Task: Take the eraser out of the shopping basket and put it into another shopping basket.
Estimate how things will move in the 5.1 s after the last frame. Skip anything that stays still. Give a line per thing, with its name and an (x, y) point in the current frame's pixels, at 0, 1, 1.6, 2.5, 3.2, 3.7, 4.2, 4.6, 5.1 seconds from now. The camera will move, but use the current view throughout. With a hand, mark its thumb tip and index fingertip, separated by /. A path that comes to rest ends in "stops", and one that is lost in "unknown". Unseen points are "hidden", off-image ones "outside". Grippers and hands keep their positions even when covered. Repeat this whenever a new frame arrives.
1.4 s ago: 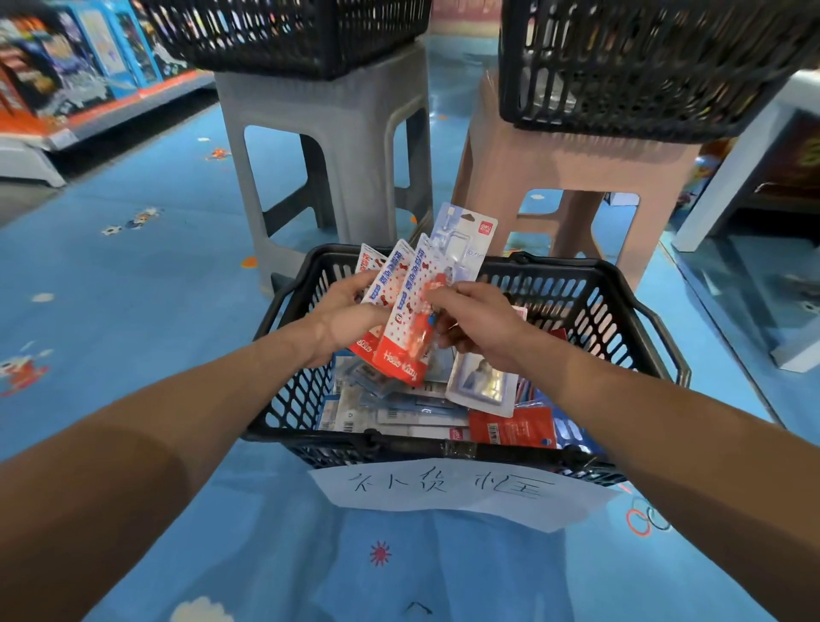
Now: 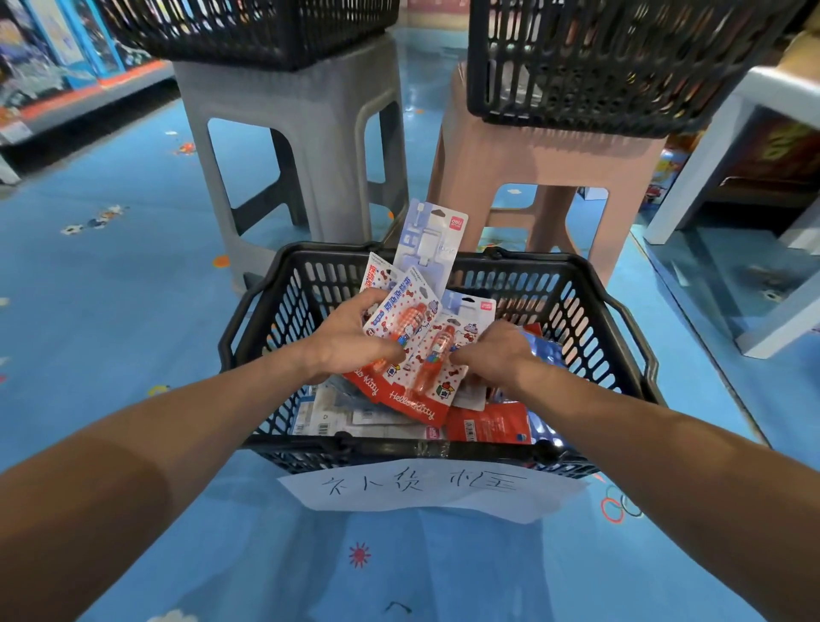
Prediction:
stack of red-and-white Hello Kitty eraser packs: (410, 344) (415, 299) (383, 261) hidden outside (610, 106) (627, 84) (628, 76) (638, 59)
left hand: (403, 359)/(402, 302) (400, 274)/(409, 286) (378, 215)/(385, 228) unknown
right hand: (452, 358)/(468, 360) (438, 263)/(429, 279) (409, 215)/(399, 234) unknown

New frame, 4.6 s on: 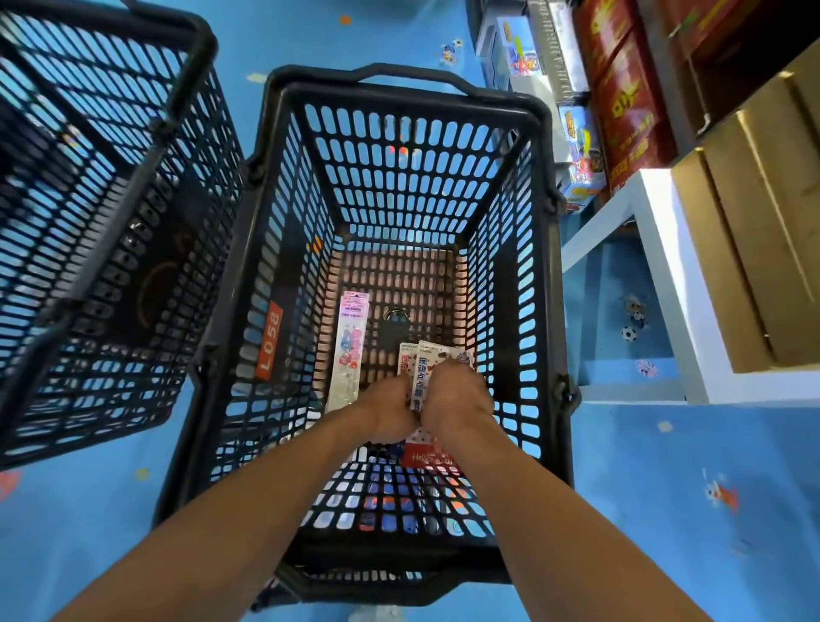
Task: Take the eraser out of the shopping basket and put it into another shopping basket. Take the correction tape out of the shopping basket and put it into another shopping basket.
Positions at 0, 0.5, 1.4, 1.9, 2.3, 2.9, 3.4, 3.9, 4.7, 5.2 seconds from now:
stack of red-and-white Hello Kitty eraser packs: (429, 398) (433, 396) (409, 424) (409, 424) hidden hidden hidden hidden hidden hidden
bunch of lilac-and-white card holder packs: (301, 456) (301, 456) (301, 456) (301, 456) (301, 456) (303, 466) (264, 507) (245, 523) (275, 540) (244, 519)
lilac card holder pack with a portrait photo: (347, 472) (347, 472) (347, 472) (347, 472) (347, 472) (347, 472) (347, 466) (339, 445) (303, 446) (259, 434)
left hand: (420, 417)/(423, 397) (413, 413)/(417, 408) (282, 521)/(293, 460) outside (271, 572)/(262, 537) (305, 444)/(285, 437) (271, 472)/(274, 458) (257, 485)/(257, 469) (295, 511)/(300, 490) (253, 489)/(248, 467)
right hand: (436, 403)/(451, 375) (443, 391)/(457, 354) (345, 528)/(371, 464) outside (319, 564)/(324, 558) (312, 451)/(326, 430) (322, 496)/(350, 492) (326, 492)/(327, 479) (287, 492)/(300, 471) (311, 522)/(309, 469)

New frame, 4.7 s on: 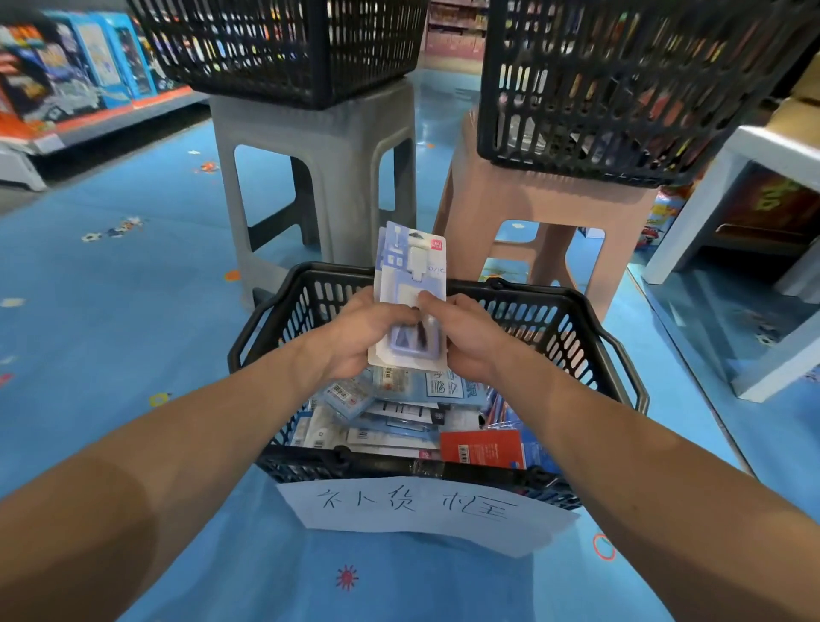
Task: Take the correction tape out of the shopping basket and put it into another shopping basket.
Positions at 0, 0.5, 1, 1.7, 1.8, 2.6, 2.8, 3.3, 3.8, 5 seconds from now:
bunch of lilac-and-white card holder packs: (410, 298) (352, 303) (352, 306) (367, 310) (366, 311) (357, 304) (361, 300) (376, 317) (394, 344) (363, 315)
lilac card holder pack with a portrait photo: (415, 301) (351, 307) (353, 309) (369, 312) (368, 313) (360, 305) (363, 302) (378, 318) hidden hidden
light blue cartoon pencil case pouch: (397, 382) (397, 382) (408, 339) (406, 347) (406, 347) (406, 347) (406, 347) hidden hidden hidden
left hand: (420, 323)/(428, 301) (347, 332)/(344, 308) (345, 335)/(347, 321) (357, 342)/(362, 325) (355, 343)/(360, 325) (345, 330)/(343, 311) (344, 325)/(340, 301) (365, 345)/(374, 316) (411, 348)/(412, 340) (378, 328)/(362, 307)
right hand: (412, 294)/(419, 305) (409, 425)/(409, 358) (438, 345)/(460, 345) (430, 453)/(441, 381) (423, 451)/(438, 381) (423, 417)/(436, 353) (436, 352)/(445, 346) (453, 302)/(443, 304) (427, 285)/(426, 292) (435, 367)/(434, 367)

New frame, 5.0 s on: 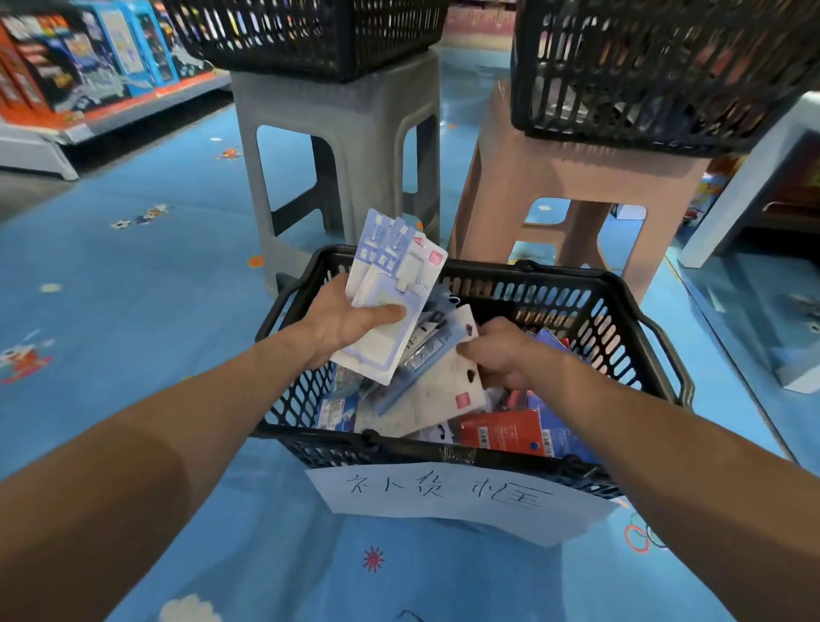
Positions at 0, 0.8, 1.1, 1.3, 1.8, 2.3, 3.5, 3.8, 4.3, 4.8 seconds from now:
bunch of lilac-and-white card holder packs: (389, 298) (396, 302) (389, 311) (387, 311) (401, 324) (402, 322) (379, 320) (418, 324) (412, 328) (412, 327)
left hand: (404, 311)/(387, 290) (413, 327)/(386, 292) (404, 332)/(379, 303) (403, 328)/(378, 303) (405, 291)/(396, 307) (420, 336)/(404, 306) (404, 302)/(383, 305) (412, 290)/(404, 306) (423, 336)/(398, 307) (420, 341)/(399, 305)
right hand: (462, 352)/(461, 352) (476, 324)/(447, 320) (453, 335)/(454, 318) (466, 321)/(454, 309) (422, 280)/(423, 285) (453, 274)/(474, 267) (451, 278)/(438, 277) (452, 266)/(446, 264) (493, 369)/(484, 356) (510, 333)/(495, 317)

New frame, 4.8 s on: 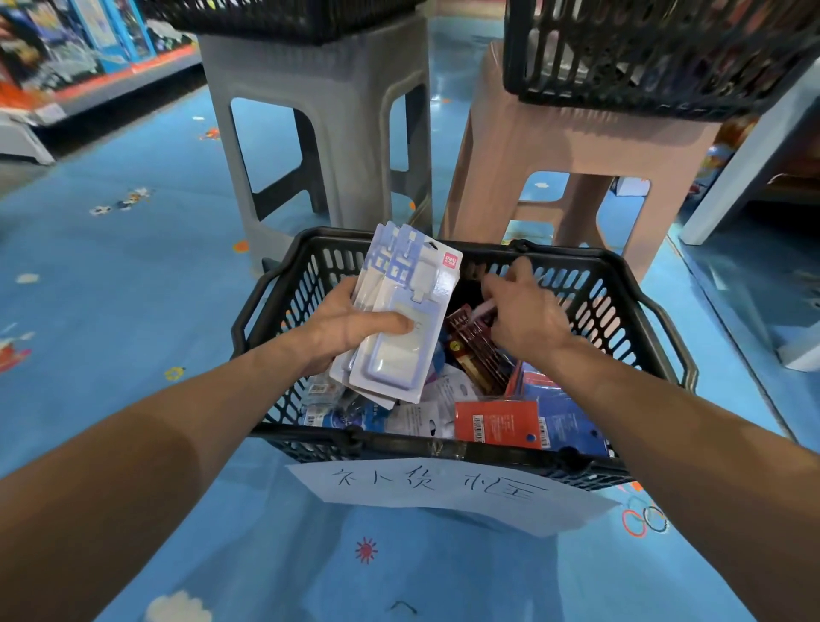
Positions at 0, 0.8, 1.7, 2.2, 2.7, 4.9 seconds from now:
bunch of lilac-and-white card holder packs: (400, 314) (360, 291) (359, 278) (369, 285) (367, 280) hidden
left hand: (409, 328)/(386, 291) (381, 311)/(328, 265) (378, 303)/(328, 259) (381, 316)/(339, 269) (383, 304)/(333, 261) unknown
right hand: (504, 318)/(489, 301) (481, 361)/(479, 353) (395, 349)/(384, 332) (413, 441)/(398, 410) (433, 322)/(434, 342) unknown

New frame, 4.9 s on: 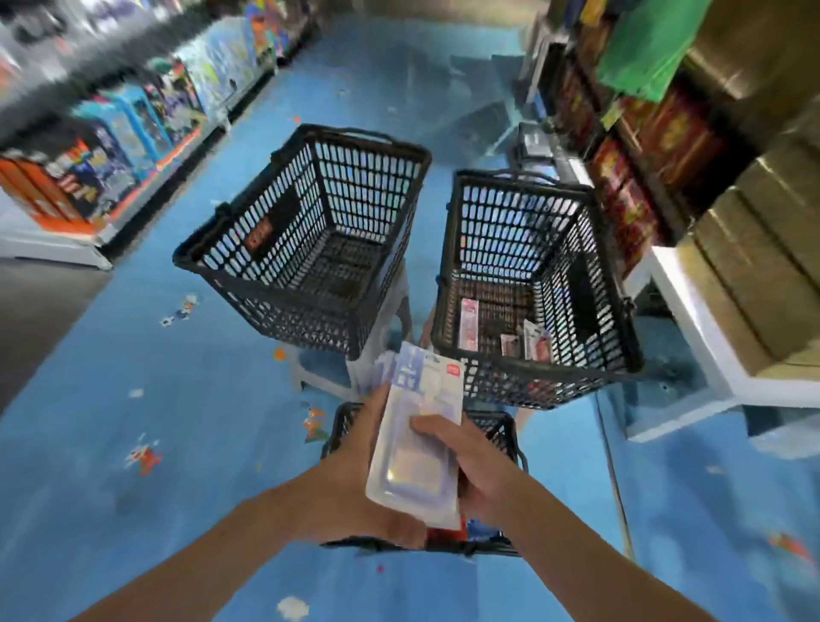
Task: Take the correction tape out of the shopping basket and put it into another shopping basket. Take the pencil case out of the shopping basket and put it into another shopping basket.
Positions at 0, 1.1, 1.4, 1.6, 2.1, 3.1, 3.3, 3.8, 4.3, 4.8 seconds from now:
bunch of lilac-and-white card holder packs: (418, 433) (513, 273) (501, 288) (501, 286) (504, 291) (505, 284) (505, 284) (505, 284) hidden hidden
left hand: (430, 530)/(410, 389) (516, 272)/(509, 260) (498, 291)/(477, 288) (503, 282)/(486, 282) (501, 291)/(497, 282) (479, 272)/(482, 272) (445, 370)/(433, 378) (394, 507)/(377, 494) (384, 484)/(363, 458) (379, 437)/(372, 431)
right hand: (406, 430)/(399, 413) (511, 270)/(501, 268) (505, 280)/(497, 282) (503, 279)/(494, 285) (501, 286)/(508, 289) (503, 275)/(515, 268) (470, 373)/(476, 379) (418, 501)/(426, 504) (395, 456)/(390, 432) (383, 422)/(386, 416)

